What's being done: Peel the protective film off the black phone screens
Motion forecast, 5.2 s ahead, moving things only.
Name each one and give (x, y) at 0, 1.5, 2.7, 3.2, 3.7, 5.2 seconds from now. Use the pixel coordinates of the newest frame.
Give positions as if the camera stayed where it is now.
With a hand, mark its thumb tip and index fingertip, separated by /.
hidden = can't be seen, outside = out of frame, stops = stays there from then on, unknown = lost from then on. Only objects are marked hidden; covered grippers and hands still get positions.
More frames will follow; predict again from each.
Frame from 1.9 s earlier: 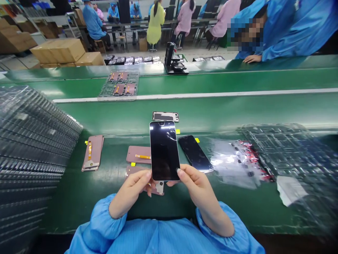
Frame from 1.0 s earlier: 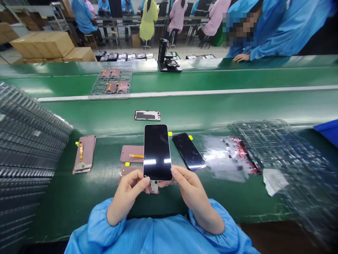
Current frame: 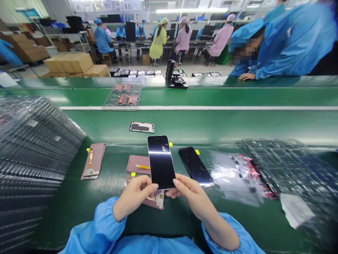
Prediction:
black phone with silver rim: (161, 162) (150, 129) stops
silver and black phone frame: (142, 127) (126, 122) (151, 189) (151, 192) (147, 186) (146, 188)
pink-backed phone screen with flex cable: (140, 165) (144, 165) (167, 180) (166, 179) (158, 186) (155, 188)
left hand: (159, 184)/(151, 192) (123, 125)/(118, 116) (139, 191)/(142, 159) (138, 190)/(143, 159) (149, 199)/(149, 163) (150, 201)/(149, 163)
right hand: (173, 180)/(165, 178) (149, 174)/(141, 168) (174, 193)/(169, 168) (169, 200)/(163, 176) (161, 209)/(157, 181) (160, 214)/(156, 184)

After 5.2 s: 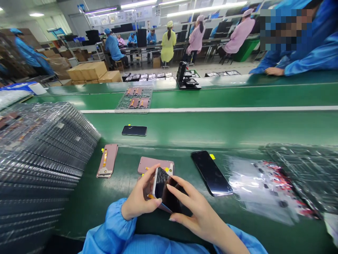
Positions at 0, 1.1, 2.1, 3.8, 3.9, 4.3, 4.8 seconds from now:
silver and black phone frame: (158, 188) (171, 184) (179, 167) hidden (118, 131) stops
pink-backed phone screen with flex cable: (167, 190) (173, 182) (179, 166) hidden (118, 131) stops
black phone screen: (211, 172) (211, 172) (211, 172) (211, 172) (211, 172) (211, 166) (227, 166)
clear protective film with yellow tab: (211, 172) (211, 172) (211, 172) (211, 172) (211, 172) (211, 166) (227, 166)
left hand: (162, 202)/(161, 165) (149, 169)/(154, 157) (172, 194)/(166, 203) unknown
right hand: (172, 216)/(168, 185) (174, 207)/(176, 175) (191, 185)/(180, 183) (203, 176)/(211, 167) (205, 175)/(211, 167) (207, 173)/(217, 168) (230, 166)/(222, 170)

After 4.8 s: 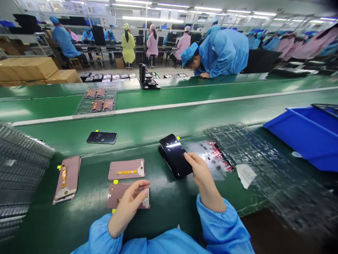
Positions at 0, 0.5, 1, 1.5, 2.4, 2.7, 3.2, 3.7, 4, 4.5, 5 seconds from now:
black phone screen: (176, 155) (151, 168) (159, 171) (157, 171) (137, 166) (136, 168) (137, 169) (138, 169) (138, 169) (138, 168) (139, 163)
clear protective film with yellow tab: (176, 155) (151, 168) (159, 171) (157, 171) (148, 220) (153, 211) (154, 207) (156, 208) (156, 210) (152, 214) (130, 215)
left hand: (149, 189)/(150, 184) (153, 193)/(156, 185) (157, 197)/(160, 193) (155, 194)/(159, 191) (143, 189)/(146, 189) (145, 193)/(148, 191) (146, 196)/(149, 190) (146, 197)/(150, 193) (146, 197)/(150, 193) (144, 196)/(148, 192) (141, 187)/(151, 182)
right hand: (184, 153)/(181, 158) (160, 171)/(156, 167) (173, 158)/(171, 160) (170, 160)/(168, 162) (182, 229)/(184, 235) (192, 203)/(192, 211) (192, 192)/(192, 201) (192, 194)/(191, 201) (192, 196)/(191, 203) (187, 224)/(185, 228) (130, 250)/(132, 245)

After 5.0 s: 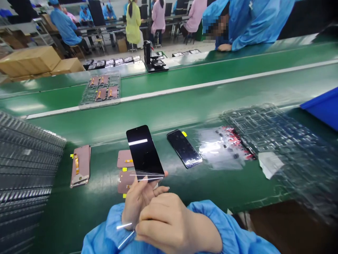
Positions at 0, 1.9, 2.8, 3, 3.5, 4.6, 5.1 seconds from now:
black phone screen: (145, 153) hidden (175, 185) (174, 183) (171, 189) (138, 151) (139, 153)
clear protective film with yellow tab: (136, 208) (154, 173) (162, 175) (162, 178) (157, 180) (126, 163) (125, 161)
right hand: (139, 239)/(141, 232) (157, 184)/(155, 187) (153, 151)/(149, 154) (152, 158)/(149, 159) (146, 161)/(143, 152) (155, 177)/(159, 182) (161, 174)/(160, 186)

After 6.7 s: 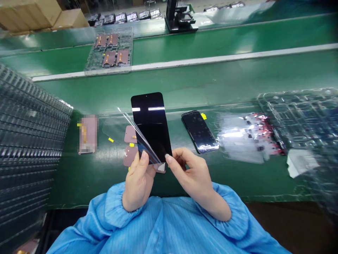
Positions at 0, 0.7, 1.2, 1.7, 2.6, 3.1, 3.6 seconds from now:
black phone screen: (152, 127) (152, 128) (152, 130) (150, 128) (152, 130) (152, 133) (168, 151)
clear protective film with yellow tab: (136, 136) (134, 135) (135, 136) (134, 135) (135, 134) (152, 133) (168, 151)
left hand: (146, 151)/(155, 148) (145, 151)/(156, 146) (145, 151)/(156, 146) (145, 151)/(155, 146) (147, 151)/(154, 141) (144, 153)/(154, 143) (156, 164)/(163, 152)
right hand: (168, 157)/(170, 164) (175, 157)/(171, 166) (174, 157)/(171, 167) (172, 158)/(170, 167) (169, 157)/(169, 165) (167, 157)/(168, 168) (181, 141)/(178, 149)

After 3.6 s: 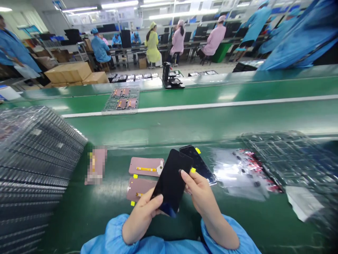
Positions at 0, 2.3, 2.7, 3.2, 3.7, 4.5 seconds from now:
black phone screen: (172, 182) (191, 165) (186, 166) stops
clear protective film with yellow tab: (172, 182) (191, 165) (186, 166) stops
left hand: (162, 193)/(168, 183) (92, 183)/(94, 182) (91, 173)/(95, 168) (97, 172)/(100, 164) stops
right hand: (182, 173)/(181, 181) (182, 183)/(183, 177) (102, 191)/(100, 192) (97, 183)/(96, 185) stops

